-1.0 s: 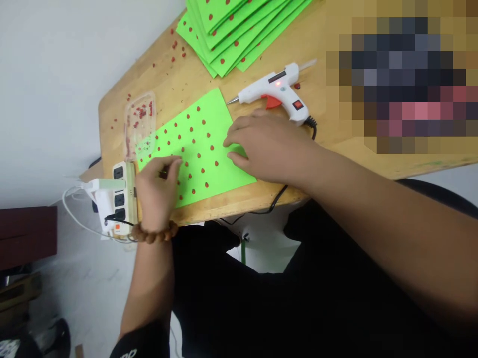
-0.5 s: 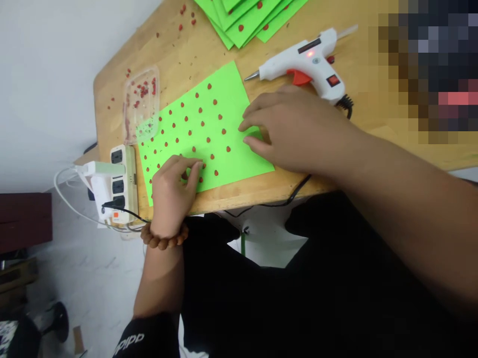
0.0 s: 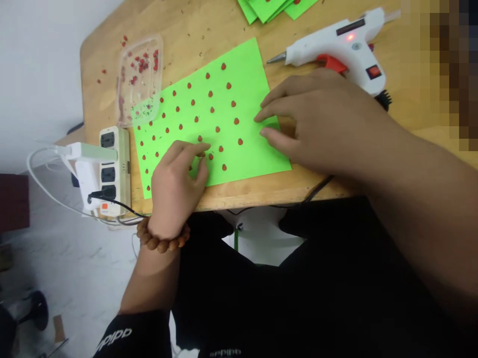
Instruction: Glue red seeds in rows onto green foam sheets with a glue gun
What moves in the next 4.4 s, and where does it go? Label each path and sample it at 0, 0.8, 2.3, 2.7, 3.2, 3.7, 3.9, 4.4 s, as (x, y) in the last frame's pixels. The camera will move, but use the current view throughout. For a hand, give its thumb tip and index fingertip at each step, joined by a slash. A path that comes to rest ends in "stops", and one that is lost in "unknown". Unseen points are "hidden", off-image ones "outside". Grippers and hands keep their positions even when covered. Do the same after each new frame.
red seed: (208, 148) hidden (225, 154) (233, 159) (233, 156) hidden hidden hidden
left hand: (202, 161)/(212, 150) (205, 155)/(210, 158) (221, 161)/(229, 156) (228, 164)/(231, 161) (227, 163)/(234, 155) (235, 162)/(241, 164) (237, 163)/(245, 164) (238, 166)/(246, 165)
right hand: (261, 131)/(247, 131) (258, 132)/(246, 128) (245, 153)/(219, 150) (242, 149)/(231, 155) (242, 148)/(235, 152) (259, 139)/(249, 136) stops

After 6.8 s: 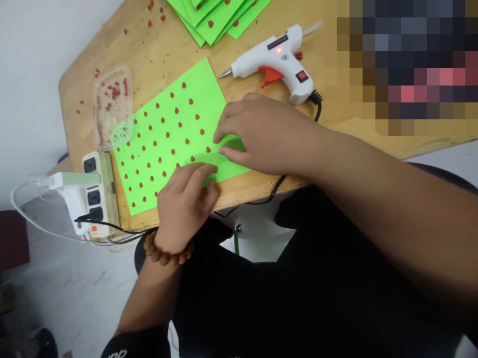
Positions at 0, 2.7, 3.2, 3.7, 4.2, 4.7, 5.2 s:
white hot glue gun: (273, 55) (256, 52) (264, 19) (242, 47) (254, 22) (242, 5) (250, 5)
clear plastic seed tub: (113, 107) (126, 112) (140, 120) (153, 128) (137, 133) stops
left hand: (209, 181)/(217, 173) (102, 90)/(94, 106) unknown
right hand: (220, 147)/(217, 146) (272, 78)/(284, 63) (282, 56)/(295, 35) (264, 48)/(274, 36) (245, 76)/(280, 47) (249, 52)/(270, 27) (262, 44)/(273, 25)

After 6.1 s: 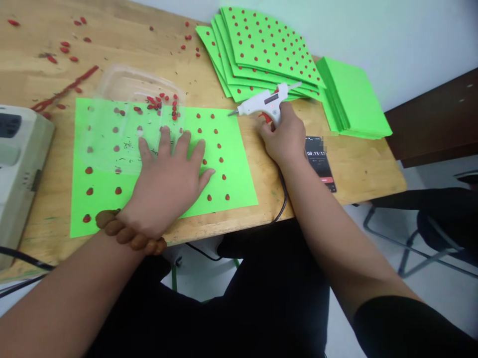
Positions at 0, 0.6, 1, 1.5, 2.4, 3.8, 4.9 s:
white hot glue gun: (266, 103) (272, 103) (269, 107) (267, 110) (280, 103) (282, 124) (272, 130)
right hand: (260, 123)/(269, 118) (258, 124)/(274, 114) (262, 126)/(274, 116) (262, 128)/(271, 118) (273, 126)/(282, 109) (280, 145)/(276, 124) (280, 147)/(273, 131)

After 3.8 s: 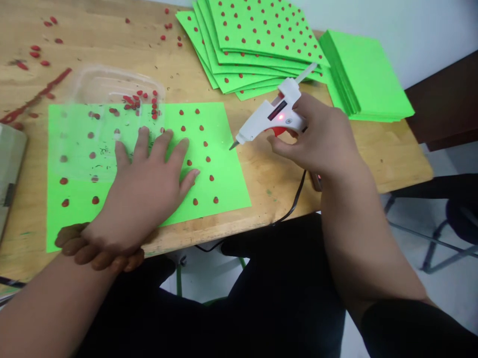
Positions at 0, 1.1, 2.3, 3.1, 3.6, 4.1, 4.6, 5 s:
white hot glue gun: (273, 115) (264, 123) (266, 135) (263, 137) (290, 118) (279, 151) (272, 157) (269, 160)
right hand: (272, 139)/(268, 116) (274, 142)/(265, 124) (277, 152)/(270, 138) (271, 154)/(263, 136) (283, 150)/(291, 125) (277, 171)/(276, 146) (279, 176)/(273, 158) (277, 179)/(269, 159)

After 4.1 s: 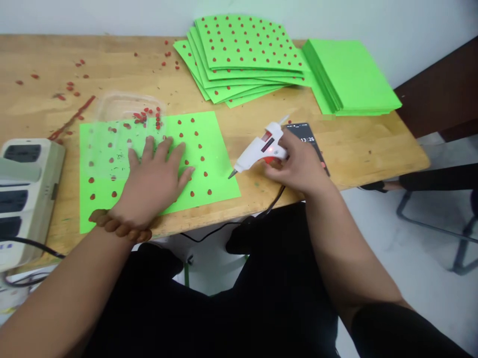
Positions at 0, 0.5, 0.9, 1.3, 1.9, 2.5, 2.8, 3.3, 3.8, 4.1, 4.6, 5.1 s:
white hot glue gun: (264, 147) (258, 153) (257, 156) (256, 156) (258, 157) (273, 115) (253, 115) (250, 110) (243, 117) stops
left hand: (189, 166)/(184, 143) (189, 166)/(185, 141) (189, 166)/(185, 141) (189, 165)/(184, 142) (188, 166)/(183, 142) (186, 165)/(180, 144) (182, 167)/(175, 146) (182, 174)/(176, 151) (180, 178)/(179, 157) (176, 172)/(176, 145) (142, 123)/(138, 125) (133, 116)/(129, 118)
right hand: (265, 165)/(263, 144) (266, 170)/(260, 154) (265, 172)/(258, 156) (266, 171)/(257, 154) (269, 170)/(259, 155) (260, 142)/(264, 137) (252, 131)/(251, 135) (249, 120)/(252, 129) (240, 130)/(251, 133) (249, 127)/(257, 121) (227, 135)/(221, 134) (226, 142)/(219, 143)

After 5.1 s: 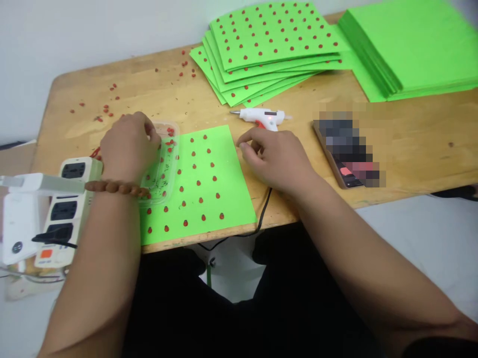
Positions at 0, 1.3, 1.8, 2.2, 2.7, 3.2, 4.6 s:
left hand: (154, 130)/(152, 132) (208, 134)/(208, 138) (209, 134)/(210, 135) (209, 137)/(211, 134) (208, 137)/(212, 137) (181, 112)/(182, 113) (155, 148)/(152, 149)
right hand: (244, 148)/(237, 149) (237, 157)/(230, 160) (238, 155)/(230, 161) (238, 155)/(230, 161) (238, 155)/(230, 160) (239, 157)/(232, 163) (237, 160)/(228, 159)

